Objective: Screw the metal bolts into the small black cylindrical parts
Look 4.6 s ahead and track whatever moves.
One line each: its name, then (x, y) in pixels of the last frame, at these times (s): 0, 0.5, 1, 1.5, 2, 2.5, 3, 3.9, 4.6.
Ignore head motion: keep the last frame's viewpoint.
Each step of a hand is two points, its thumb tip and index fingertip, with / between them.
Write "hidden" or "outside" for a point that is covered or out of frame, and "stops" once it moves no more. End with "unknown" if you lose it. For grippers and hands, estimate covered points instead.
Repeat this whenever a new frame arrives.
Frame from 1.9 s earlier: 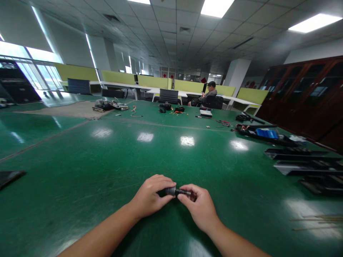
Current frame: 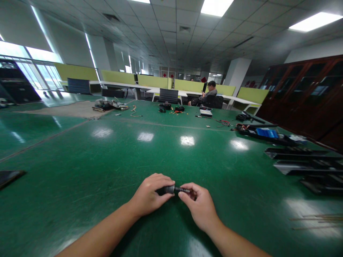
left hand: (172, 194)/(175, 184) (172, 194)/(175, 184) (171, 193)/(175, 184) (171, 192)/(174, 183) (171, 191)/(174, 182) (171, 191)/(174, 181) (170, 190)/(173, 182) (169, 189)/(173, 180) (168, 187)/(172, 179)

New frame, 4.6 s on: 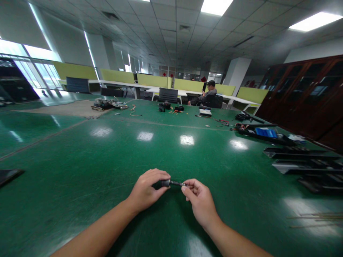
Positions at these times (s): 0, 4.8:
right hand: (183, 186)/(183, 185) (175, 207)/(167, 206)

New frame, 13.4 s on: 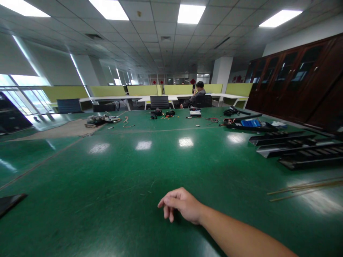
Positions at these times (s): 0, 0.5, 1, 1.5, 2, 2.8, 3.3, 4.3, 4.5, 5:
black cylindrical part with metal bolt: hidden hidden (97, 177) (154, 176) (160, 183) (161, 186) (161, 186) (159, 184) stops
right hand: (165, 199)/(159, 208) (164, 201)/(159, 208) (164, 202)/(159, 205) (171, 185)/(172, 174) (168, 187)/(169, 178) (167, 188)/(166, 183) (168, 185)/(167, 181) (169, 183)/(169, 180) stops

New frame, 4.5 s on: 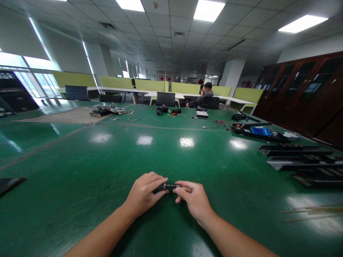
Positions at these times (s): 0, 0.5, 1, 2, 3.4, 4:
black cylindrical part with metal bolt: (163, 187) (163, 185) (163, 185) (162, 184) (160, 182) (159, 181)

